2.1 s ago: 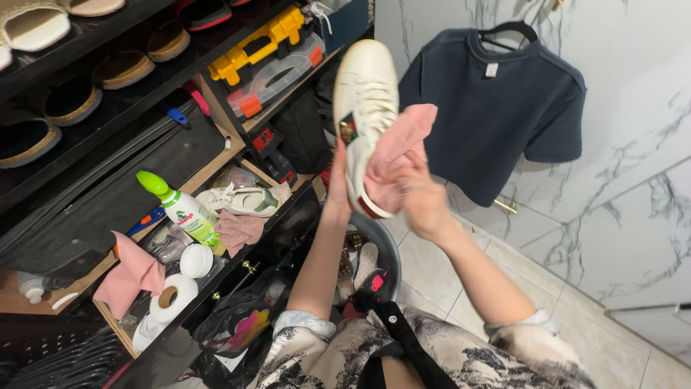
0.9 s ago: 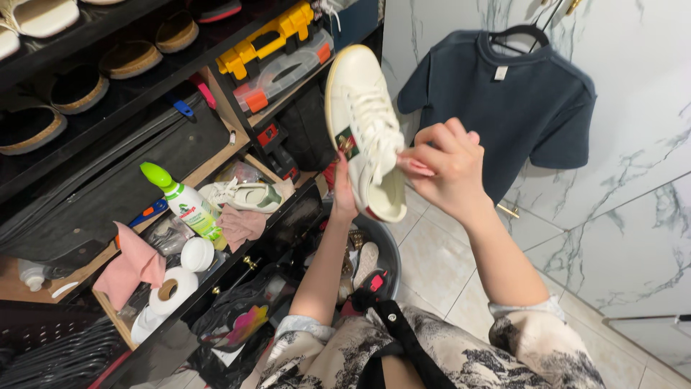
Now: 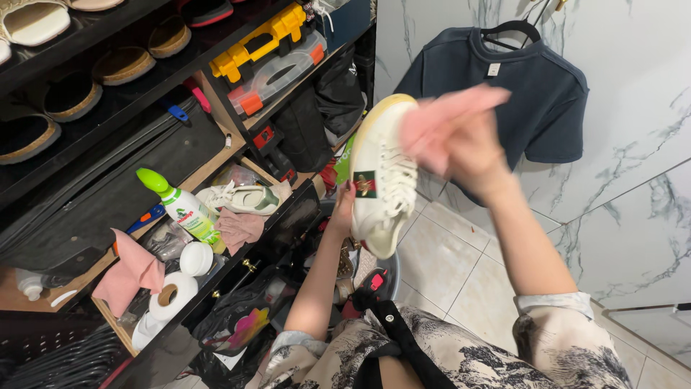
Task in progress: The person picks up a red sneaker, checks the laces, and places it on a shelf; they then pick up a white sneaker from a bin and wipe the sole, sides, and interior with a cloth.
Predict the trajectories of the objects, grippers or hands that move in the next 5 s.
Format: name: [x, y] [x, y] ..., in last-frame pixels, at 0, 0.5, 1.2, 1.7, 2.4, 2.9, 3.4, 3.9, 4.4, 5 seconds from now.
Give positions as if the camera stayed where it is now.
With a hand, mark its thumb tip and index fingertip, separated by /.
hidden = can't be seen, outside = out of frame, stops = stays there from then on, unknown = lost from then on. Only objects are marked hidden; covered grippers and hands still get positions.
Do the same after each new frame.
white sneaker with red heel tab: [382, 178] [395, 207] [377, 138] [390, 168] [356, 157] [327, 160] [338, 45] outside outside outside
pink cleaning cloth: [443, 124] [406, 144] [430, 156] [444, 164] [424, 157] [418, 199] [429, 144] outside outside outside
left hand: [348, 184]/[360, 176] [369, 193]/[375, 191] [341, 155]/[367, 147] [354, 161]/[395, 174] [273, 179]/[313, 155] [236, 146]/[279, 132] [249, 56]/[220, 28] outside outside outside
right hand: [442, 136]/[431, 136] [420, 157]/[409, 135] [389, 165]/[391, 145] [469, 112]/[427, 117] [420, 155]/[429, 142] [399, 167]/[382, 155] [424, 84]/[394, 107] outside outside outside

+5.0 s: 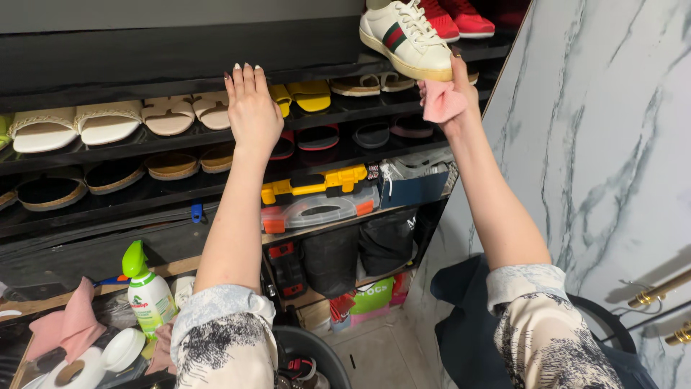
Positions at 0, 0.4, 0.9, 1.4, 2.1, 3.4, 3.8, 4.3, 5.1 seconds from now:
white sneaker with red heel tab: [406, 41] [395, 29] [387, 27] [380, 26] [383, 26] hidden hidden hidden hidden
pink cleaning cloth: [442, 102] [438, 97] [413, 94] [408, 80] [455, 88] outside outside outside [170, 360]
left hand: [269, 101]/[254, 67] [266, 101]/[253, 69] [265, 102]/[251, 69] [264, 104]/[250, 70] [269, 109]/[256, 70] outside outside outside/[164, 362] [129, 365]/[158, 345]
right hand: [456, 53]/[429, 63] [467, 49]/[455, 68] [398, 53]/[418, 31] [392, 32]/[405, 24] [444, 41]/[443, 40] [259, 374]/[244, 365] [282, 357]/[273, 353] [269, 371]/[261, 366] [216, 381]/[208, 385]

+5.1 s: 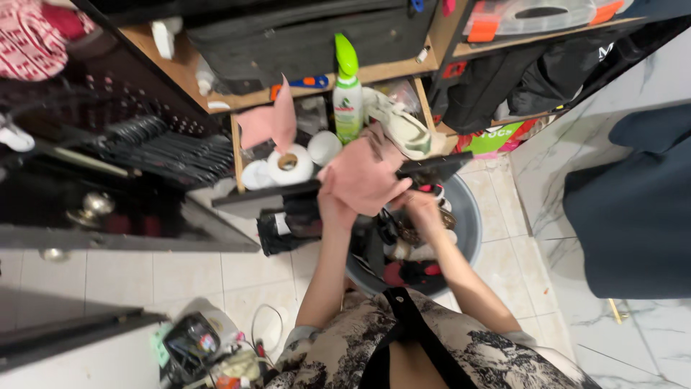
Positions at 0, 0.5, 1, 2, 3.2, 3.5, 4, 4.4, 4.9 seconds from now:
pink cleaning cloth: [362, 175] [304, 157] [304, 119] [342, 113] [330, 113] [331, 117] [293, 142] [287, 145] [375, 94]
spray bottle with green trigger head: [347, 95] [352, 93] [362, 140] [410, 208] [412, 226] [405, 209] [356, 126] [339, 140] [352, 146]
left hand: [329, 173]/[347, 161] [263, 154]/[286, 139] [272, 97]/[306, 95] [302, 86]/[339, 71] [283, 91]/[319, 75] [286, 95]/[320, 79] [252, 148]/[271, 127] [242, 152]/[262, 130] [344, 85]/[354, 77]
right hand: [406, 199]/[397, 201] [349, 71]/[366, 53] [376, 128]/[381, 104] [405, 182]/[408, 165] [402, 202]/[403, 186] [394, 183]/[399, 168] [350, 138]/[358, 96] [333, 161]/[337, 125] [420, 102]/[405, 86]

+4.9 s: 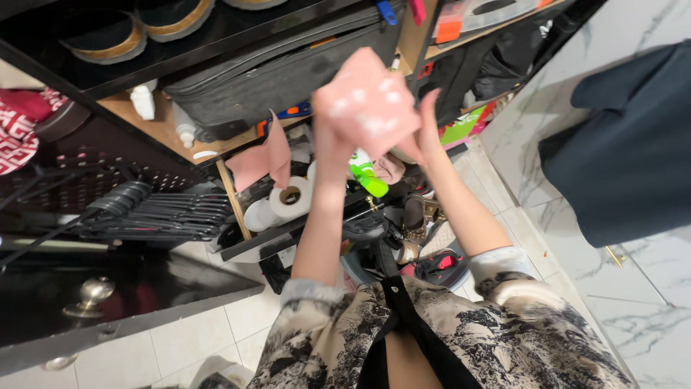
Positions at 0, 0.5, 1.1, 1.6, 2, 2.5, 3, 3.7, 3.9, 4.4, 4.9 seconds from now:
pink cleaning cloth: [367, 106] [454, 118] [508, 163] [527, 152] [559, 149] [642, 146] [668, 143] outside [662, 150] [669, 143] [628, 165]
white sneaker with green heel tab: [397, 137] [397, 137] [405, 121] [437, 143] outside hidden hidden hidden hidden hidden hidden
left hand: [335, 104]/[342, 95] [389, 131]/[392, 128] [382, 114]/[383, 112] [378, 101]/[378, 98] [432, 134]/[439, 121] [495, 150]/[524, 128] [511, 179]/[547, 154] [503, 209]/[512, 178] [523, 220]/[530, 179] [529, 234]/[540, 203] [515, 235]/[532, 212]
right hand: [414, 104]/[395, 92] [485, 118]/[479, 105] [543, 171]/[539, 156] [564, 162]/[559, 146] [565, 153]/[576, 139] outside/[689, 133] [634, 190]/[602, 153] outside outside/[653, 137] [672, 164]/[643, 145] [625, 187]/[609, 177]

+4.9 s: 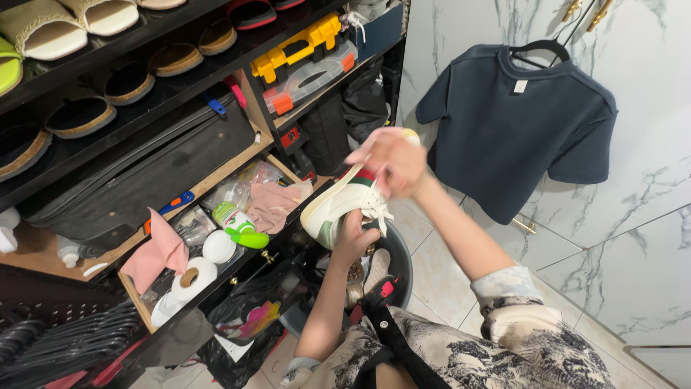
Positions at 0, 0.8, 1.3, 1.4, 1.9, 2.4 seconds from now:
pink cleaning cloth: [375, 151] [353, 124] [361, 183] [375, 160] [442, 127] [403, 145]
white sneaker with green heel tab: [352, 194] [351, 178] [360, 153] [356, 163] [333, 156] [324, 162]
left hand: [375, 231]/[379, 208] [325, 208]/[341, 160] [325, 205]/[350, 171] [322, 203]/[344, 168] [306, 203]/[322, 169] [318, 209]/[325, 177]
right hand: [381, 165]/[372, 163] [341, 155]/[340, 123] [362, 198]/[355, 185] [382, 170]/[376, 168] [429, 117]/[426, 90] [431, 145]/[409, 126]

